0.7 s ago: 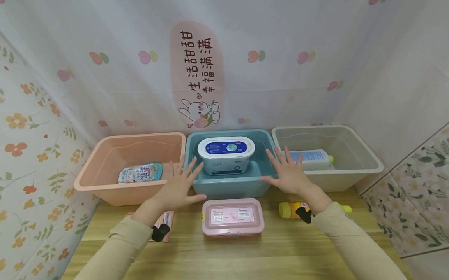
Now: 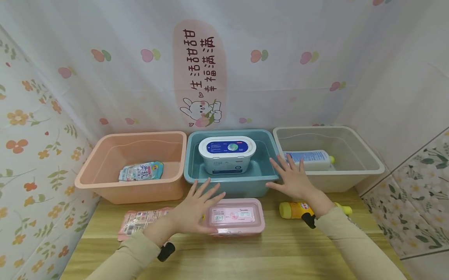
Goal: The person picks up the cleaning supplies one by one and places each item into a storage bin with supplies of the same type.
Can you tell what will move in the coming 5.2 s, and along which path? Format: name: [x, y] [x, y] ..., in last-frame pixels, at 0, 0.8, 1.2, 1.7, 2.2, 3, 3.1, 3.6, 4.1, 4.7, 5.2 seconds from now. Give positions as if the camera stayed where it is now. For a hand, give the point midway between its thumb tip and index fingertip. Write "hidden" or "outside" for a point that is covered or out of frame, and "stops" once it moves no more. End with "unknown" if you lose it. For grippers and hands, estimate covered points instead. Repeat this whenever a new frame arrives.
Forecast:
pink plastic box with lid: [234, 216] [234, 216] [234, 216] [234, 216] [234, 216] [234, 216] [234, 216] [237, 216] [232, 214] [234, 207] [235, 195]

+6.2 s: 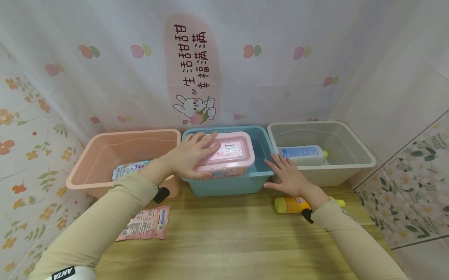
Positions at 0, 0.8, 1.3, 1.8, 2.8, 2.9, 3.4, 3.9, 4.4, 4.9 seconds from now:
pink plastic box with lid: [222, 154] [227, 152] [227, 154] [227, 161] [219, 168] stops
left hand: [218, 160] [227, 156] [228, 159] [226, 164] [221, 165] [222, 162] [209, 155] [190, 169] [174, 184] [161, 199]

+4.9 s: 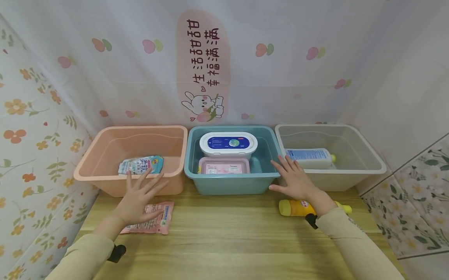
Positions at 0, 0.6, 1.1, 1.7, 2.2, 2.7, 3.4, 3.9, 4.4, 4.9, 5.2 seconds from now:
pink refill pouch: [149, 219] [149, 219] [149, 219] [149, 219] [149, 218] [148, 218] [147, 215] [145, 212] [143, 207] [141, 203] [142, 199]
left hand: [167, 196] [162, 216] [160, 219] [157, 221] [157, 223] [156, 221] [153, 217] [147, 213] [142, 208] [140, 202] [140, 199]

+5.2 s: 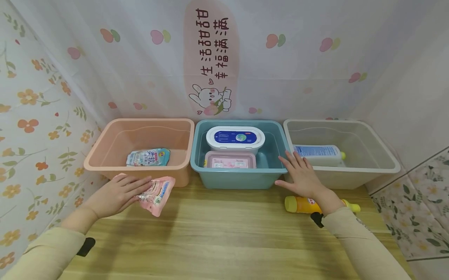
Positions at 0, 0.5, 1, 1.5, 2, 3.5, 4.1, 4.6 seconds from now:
pink refill pouch: [149, 192] [146, 182] [149, 165] [150, 153] [157, 152] [164, 152] [165, 153] [164, 164]
left hand: [147, 191] [144, 180] [148, 163] [147, 153] [156, 151] [164, 151] [166, 153] [165, 147]

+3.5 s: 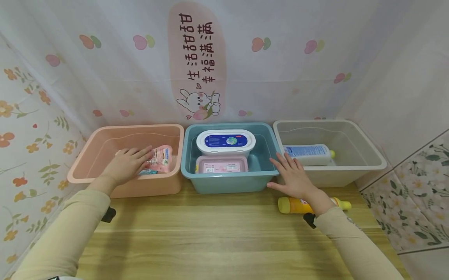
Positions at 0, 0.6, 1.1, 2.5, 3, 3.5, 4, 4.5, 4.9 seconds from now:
pink refill pouch: [152, 159] [153, 160] [153, 172] hidden hidden hidden hidden hidden hidden
left hand: [152, 158] [155, 159] [153, 154] [192, 166] [194, 172] [195, 175] stops

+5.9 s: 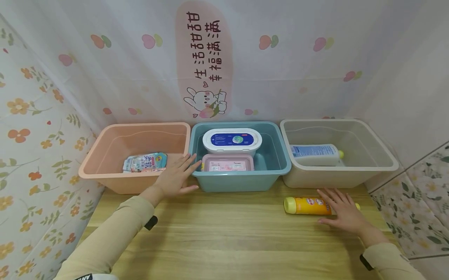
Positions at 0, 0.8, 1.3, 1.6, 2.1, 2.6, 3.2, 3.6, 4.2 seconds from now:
yellow-orange detergent bottle: [320, 206] [320, 206] [320, 205] [320, 206] [320, 208] [323, 212] [331, 209] [337, 203] [346, 184]
right hand: [321, 206] [315, 206] [316, 205] [322, 206] [332, 211] [336, 218] [347, 214] [355, 209] [365, 191]

